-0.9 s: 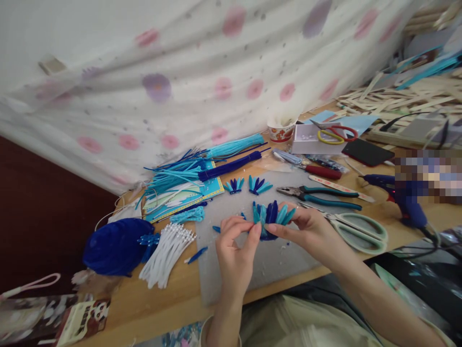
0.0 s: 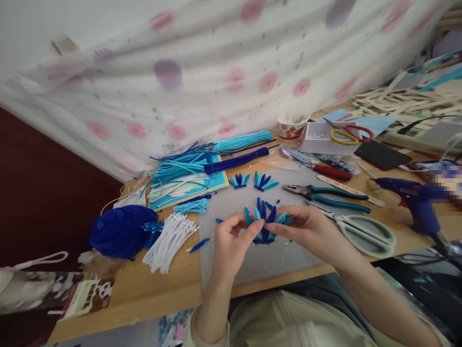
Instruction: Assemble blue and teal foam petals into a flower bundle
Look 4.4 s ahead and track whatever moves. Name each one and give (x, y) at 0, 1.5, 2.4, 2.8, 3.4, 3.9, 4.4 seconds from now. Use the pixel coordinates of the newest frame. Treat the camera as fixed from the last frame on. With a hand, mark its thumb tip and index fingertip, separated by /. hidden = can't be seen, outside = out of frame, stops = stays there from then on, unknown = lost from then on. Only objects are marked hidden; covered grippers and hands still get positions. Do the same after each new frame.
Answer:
blue and teal petal bundle: (266, 223) (272, 243) (274, 248) (274, 244) (265, 224) (265, 222) (259, 219)
left hand: (261, 221)/(260, 219) (268, 242)/(265, 256) (273, 244)/(266, 261) (273, 238)/(272, 254) (269, 231)/(274, 236) (269, 228)/(273, 230) (263, 220)/(263, 219)
right hand: (266, 228)/(274, 234) (258, 230)/(265, 235) (267, 227)/(265, 228) (267, 217)/(263, 215) (274, 231)/(282, 237) (269, 234)/(280, 237) (270, 228)/(268, 227)

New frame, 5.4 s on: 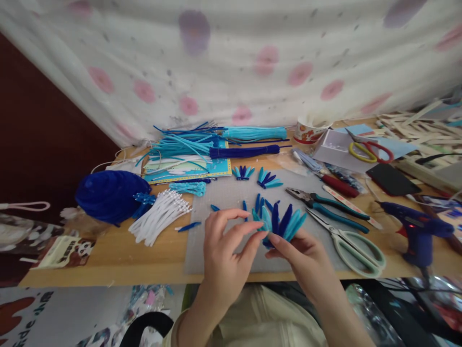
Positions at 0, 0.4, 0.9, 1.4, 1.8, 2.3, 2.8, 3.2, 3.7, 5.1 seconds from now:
blue and teal petal bundle: (280, 226) (284, 232) (286, 237) (292, 241) (293, 244) (298, 264) (301, 263) (303, 266) (306, 267) (309, 272)
left hand: (256, 230)/(261, 226) (261, 232)/(262, 232) (264, 237)/(263, 238) (264, 239)/(266, 240) (267, 241)/(269, 240) (270, 246)/(272, 251) (270, 251)/(273, 258) (275, 253)/(280, 252) (275, 251)/(278, 261) (279, 258)/(279, 264)
right hand: (270, 238)/(266, 236) (272, 246)/(269, 240) (275, 251)/(272, 244) (278, 255)/(277, 247) (280, 259)/(278, 251) (279, 264)/(275, 254) (283, 245)/(281, 259) (286, 245)/(291, 274) (284, 245)/(288, 271) (281, 251)/(290, 277)

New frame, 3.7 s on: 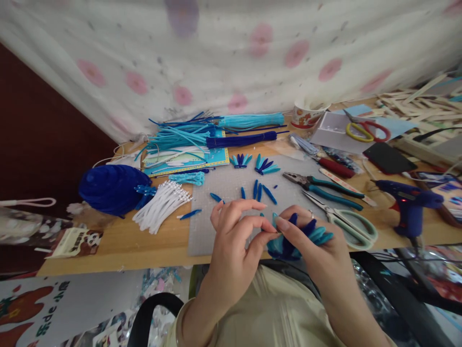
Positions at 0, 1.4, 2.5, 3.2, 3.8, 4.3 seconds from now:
blue and teal petal bundle: (297, 237) (300, 241) (296, 227) (314, 238) (308, 244) (333, 230)
left hand: (269, 226)/(272, 234) (273, 231)/(272, 236) (276, 244)/(276, 251) (286, 229)/(293, 258) (277, 238)/(275, 254) (300, 227)/(309, 254)
right hand: (277, 219)/(282, 243) (274, 225)/(283, 247) (276, 215)/(282, 228) (288, 224)/(286, 230) (281, 232)/(281, 234) unknown

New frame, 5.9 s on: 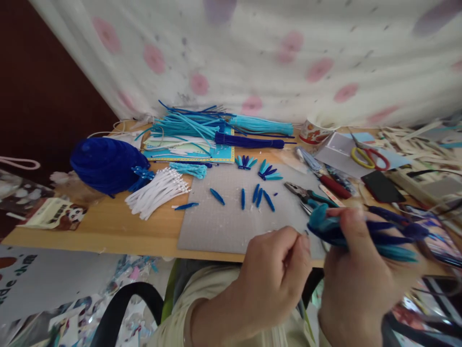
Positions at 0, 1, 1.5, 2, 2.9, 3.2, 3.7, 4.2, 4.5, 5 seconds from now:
blue and teal petal bundle: (359, 234) (348, 238) (342, 240) (354, 233) (288, 197) (284, 200) (282, 208) (277, 199) (285, 202) (285, 205)
left hand: (306, 244)/(299, 267) (283, 232)/(275, 249) (305, 221)/(302, 249) (291, 233)/(285, 251) (279, 191)/(273, 194) (274, 194)/(269, 197) (271, 186)/(266, 206) (260, 179)/(255, 192) (265, 184)/(256, 197) (266, 185)/(261, 199)

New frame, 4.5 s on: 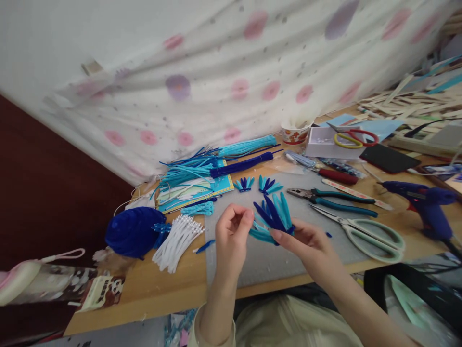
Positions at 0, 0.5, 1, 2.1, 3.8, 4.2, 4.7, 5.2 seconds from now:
blue and teal petal bundle: (272, 220) (274, 222) (270, 210) (257, 211) (254, 231) (256, 237) (268, 246) (270, 248)
large pale green-handled scissors: (360, 233) (360, 233) (360, 233) (360, 233) (353, 249) (313, 251) stops
left hand: (251, 209)/(249, 223) (250, 211)/(254, 223) (263, 217)/(266, 233) (253, 215)/(254, 221) (249, 219)/(246, 220) (252, 220)/(253, 215) (267, 225)/(266, 221) (271, 229)/(272, 223)
right hand: (268, 232)/(271, 239) (271, 235)/(269, 241) (269, 222)/(269, 237) (314, 208)/(317, 221) (335, 285)/(323, 226) (304, 259)/(301, 235) (311, 256)/(305, 233) (308, 260)/(303, 235)

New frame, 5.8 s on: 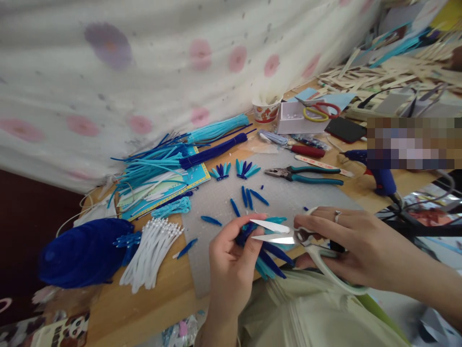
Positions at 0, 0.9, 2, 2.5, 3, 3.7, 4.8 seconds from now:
blue and teal petal bundle: (264, 249) (247, 219) (273, 227) (275, 231) (282, 238) (292, 239) (262, 214)
large pale green-handled scissors: (309, 239) (312, 198) (327, 198) stops
left hand: (262, 227)/(262, 217) (235, 213)/(233, 202) (253, 225)/(247, 218) (253, 224)/(245, 217) (260, 228)/(239, 208) (272, 232)/(255, 214) (251, 225)/(244, 226)
right hand: (304, 251)/(291, 227) (307, 202)/(304, 189) (275, 196)/(280, 211) (282, 200)/(277, 205) (288, 229)/(271, 217) (293, 209)/(279, 217) (352, 192)/(299, 195)

